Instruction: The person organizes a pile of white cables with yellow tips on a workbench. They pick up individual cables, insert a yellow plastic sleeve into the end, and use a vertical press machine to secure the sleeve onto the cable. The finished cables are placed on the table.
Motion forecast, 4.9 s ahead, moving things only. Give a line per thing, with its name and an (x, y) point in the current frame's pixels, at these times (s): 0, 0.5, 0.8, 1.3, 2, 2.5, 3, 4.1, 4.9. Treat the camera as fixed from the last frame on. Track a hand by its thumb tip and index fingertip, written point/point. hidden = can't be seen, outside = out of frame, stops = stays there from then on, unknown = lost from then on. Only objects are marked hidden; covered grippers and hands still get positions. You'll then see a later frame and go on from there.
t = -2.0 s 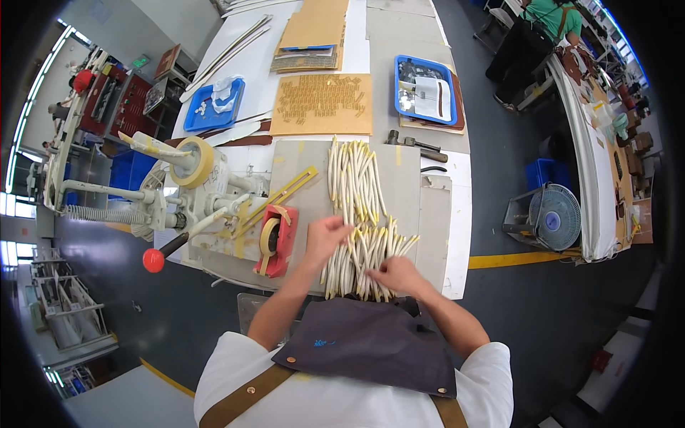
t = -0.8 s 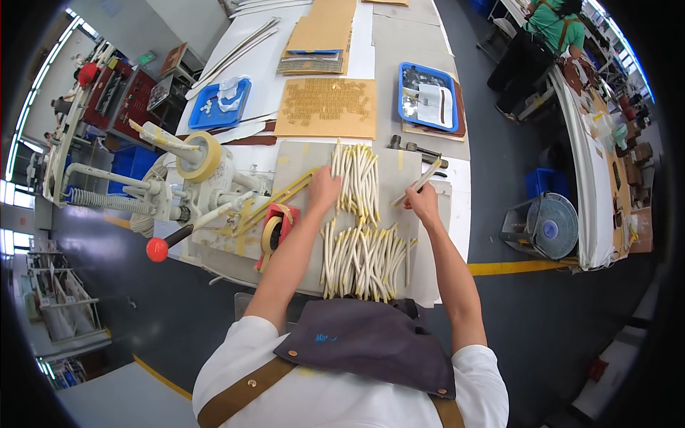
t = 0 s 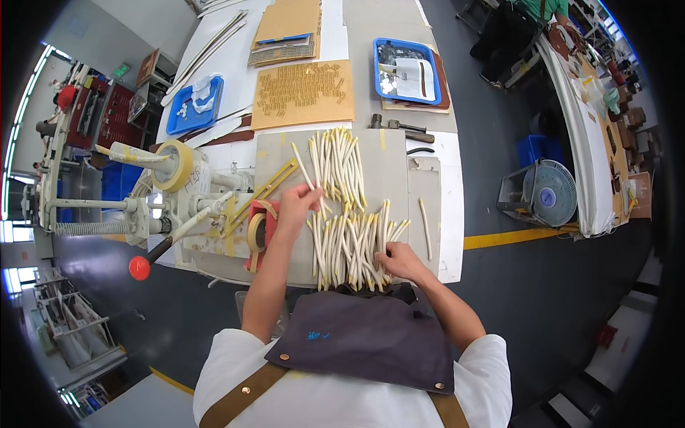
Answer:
short white cord with yellow tips: (426, 228) (423, 224) (402, 232) hidden hidden hidden hidden hidden hidden
short white cord with yellow tips: (308, 180) (338, 257) hidden hidden hidden hidden hidden hidden hidden
short white cord with yellow tips: hidden hidden hidden (318, 164) (316, 202) hidden hidden hidden hidden
short white cord with yellow tips: hidden hidden hidden hidden hidden hidden hidden (343, 160) (380, 159)
left hand: (320, 191)/(322, 188) (341, 272)/(332, 262) (336, 256)/(324, 249) (321, 167)/(311, 165) (323, 216)/(323, 216) (339, 252)/(328, 249) (332, 167)/(319, 161) (346, 267)/(332, 241) (330, 176)/(322, 171)
right hand: (373, 256)/(381, 263) (424, 231)/(429, 222) (403, 239)/(409, 233) (398, 249)/(405, 248) (348, 171)/(363, 173) (350, 168)/(356, 171) (353, 285)/(355, 287) (340, 173)/(348, 169) (368, 171)/(367, 177)

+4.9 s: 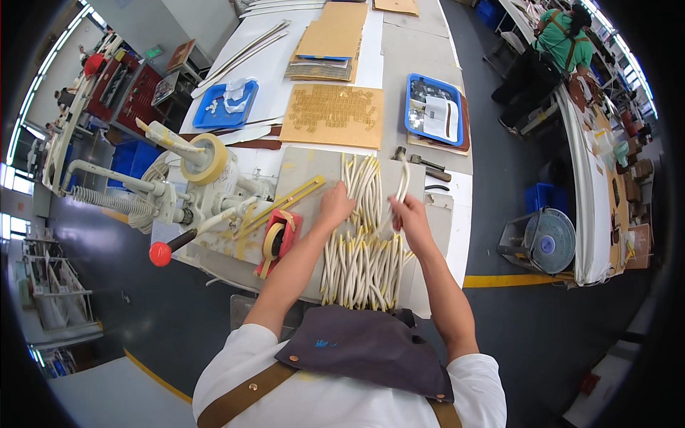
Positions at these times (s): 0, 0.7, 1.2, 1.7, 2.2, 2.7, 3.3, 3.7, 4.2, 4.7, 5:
short white cord with yellow tips: (404, 190) (375, 276) hidden hidden hidden hidden hidden hidden hidden hidden hidden
short white cord with yellow tips: hidden hidden hidden (387, 186) (388, 243) (380, 272) hidden hidden hidden hidden hidden
short white cord with yellow tips: hidden hidden hidden hidden hidden hidden hidden (368, 194) (404, 176) (381, 278) hidden
left hand: (350, 198)/(343, 192) (340, 247)/(338, 235) (351, 297)/(349, 275) (336, 207)/(331, 198) (344, 186)/(332, 182) (340, 192)/(332, 191) (338, 279)/(330, 269) (333, 262)/(324, 261) (350, 195)/(339, 189) (357, 198)/(347, 201) (353, 195)/(347, 200)
right hand: (390, 200)/(388, 205) (364, 297)/(374, 298) (384, 213)/(391, 205) (387, 194)/(393, 193) (384, 256)/(382, 265) (375, 285)/(386, 290) (376, 209)/(385, 199) (367, 196)/(373, 201) (398, 177)/(395, 181) (371, 290)/(370, 291) (374, 254)/(383, 259)

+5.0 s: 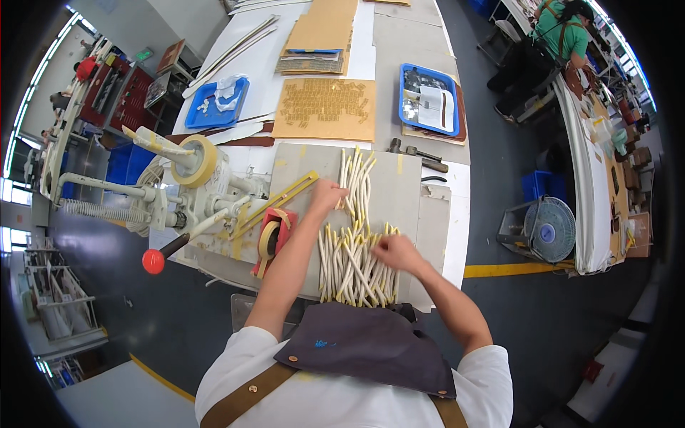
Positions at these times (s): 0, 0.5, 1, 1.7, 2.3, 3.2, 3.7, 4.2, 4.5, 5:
short white cord with yellow tips: hidden hidden hidden hidden hidden (379, 180) (375, 265) (365, 273) hidden hidden
pair of white cords with yellow tips: hidden hidden hidden hidden hidden hidden (346, 186) (346, 186) (341, 183) (323, 232)
left hand: (348, 189)/(342, 195) (321, 243)/(322, 245) (337, 284)/(329, 287) (344, 195)/(334, 186) (349, 195)/(340, 194) (330, 280)/(324, 269) (323, 262)/(315, 258) (339, 198)/(329, 193) (342, 198)/(335, 199) (320, 247)/(320, 254)
right hand: (371, 249)/(380, 253) (364, 201)/(371, 193) (370, 183)/(377, 185) (368, 299)/(371, 304) (377, 215)/(383, 216) (373, 185)/(377, 190) (372, 259)/(369, 261) (361, 300)/(369, 296) (371, 246)/(376, 248) (355, 200)/(361, 201)

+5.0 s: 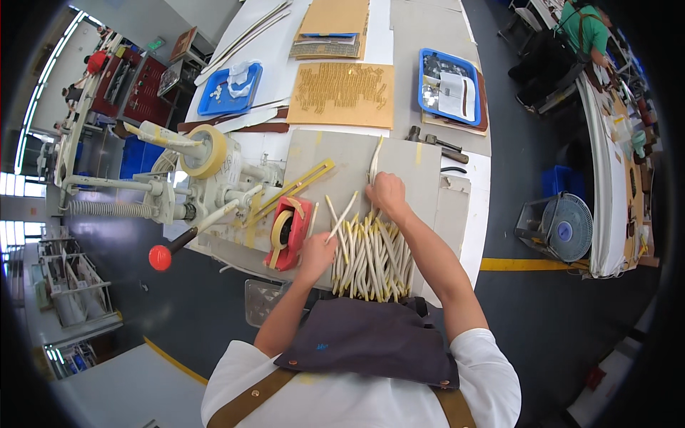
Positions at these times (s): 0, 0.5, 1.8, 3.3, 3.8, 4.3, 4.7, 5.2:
red tape dispenser: (289, 232) (289, 232) (289, 232) (289, 232) (291, 226) (298, 233) (373, 256) (366, 269)
bunch of white cords with yellow tips: (372, 258) (372, 258) (374, 255) (382, 171) (376, 176) stops
short white cord with yellow tips: hidden hidden (419, 260) (434, 206) (419, 290) (406, 330) (355, 342) (317, 245)
pair of white cords with yellow tips: (375, 171) (384, 194) hidden hidden hidden hidden hidden hidden
left hand: (335, 236)/(334, 243) (333, 242)/(326, 250) (358, 263)/(324, 238) (365, 172)/(341, 154) (299, 255)/(267, 231) (308, 261)/(282, 237) (376, 285)/(353, 256) (283, 336)/(291, 336)
right hand: (372, 189)/(379, 189) (377, 205)/(381, 216) (410, 264)/(422, 265) (443, 180)/(434, 182) (437, 270)/(429, 267) (420, 311)/(416, 305) (350, 320)/(352, 308) (321, 253)/(326, 235)

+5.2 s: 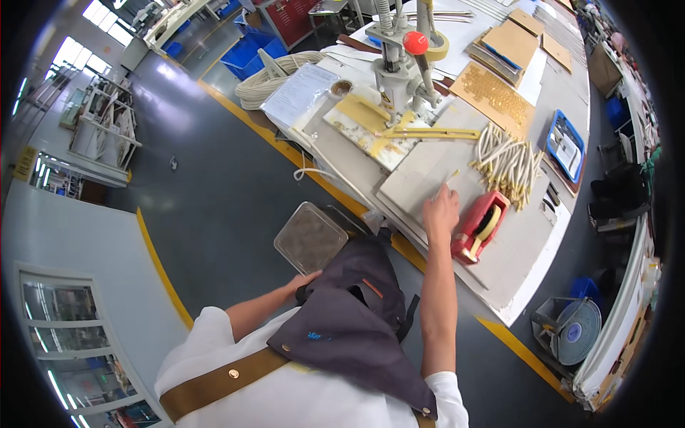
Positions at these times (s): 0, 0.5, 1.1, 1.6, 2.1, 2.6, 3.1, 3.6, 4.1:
long white cord with yellow tip: (308, 171) (313, 173) (297, 153) (314, 143) (335, 131) (338, 152) (335, 134) (316, 167) (314, 170)
left hand: (317, 272)/(321, 278) (312, 164)/(309, 180) (239, 104)/(247, 100) unknown
right hand: (431, 201)/(445, 188) (420, 254)/(429, 248) (342, 216)/(344, 210) (472, 243)/(492, 265) (422, 230)/(441, 234) (351, 169)/(358, 161) (358, 156)/(362, 151) (341, 188)/(343, 182) (335, 192)/(338, 187)

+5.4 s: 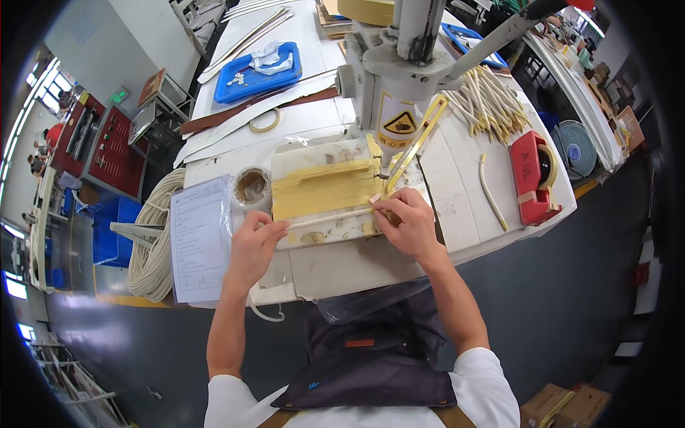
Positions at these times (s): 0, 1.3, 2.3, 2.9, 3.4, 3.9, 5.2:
long white cord with yellow tip: (330, 217) (325, 215) (307, 232) (437, 253) (477, 257) (487, 270) (505, 280)
piece of yellow tape: hidden hidden (543, 194) (541, 213) (454, 319) (431, 304) (460, 331)
left hand: (284, 234)/(286, 223) (269, 231)/(269, 225) (301, 285)/(303, 285) (391, 301)/(395, 298) (417, 298)/(421, 291) (425, 310)/(431, 299) (455, 339)/(451, 353)
right hand: (380, 212)/(379, 205) (380, 212)/(378, 203) (547, 191)/(545, 200) (541, 220)/(536, 223) (462, 317)/(467, 314) (434, 309)/(439, 307) (456, 312)/(460, 310)

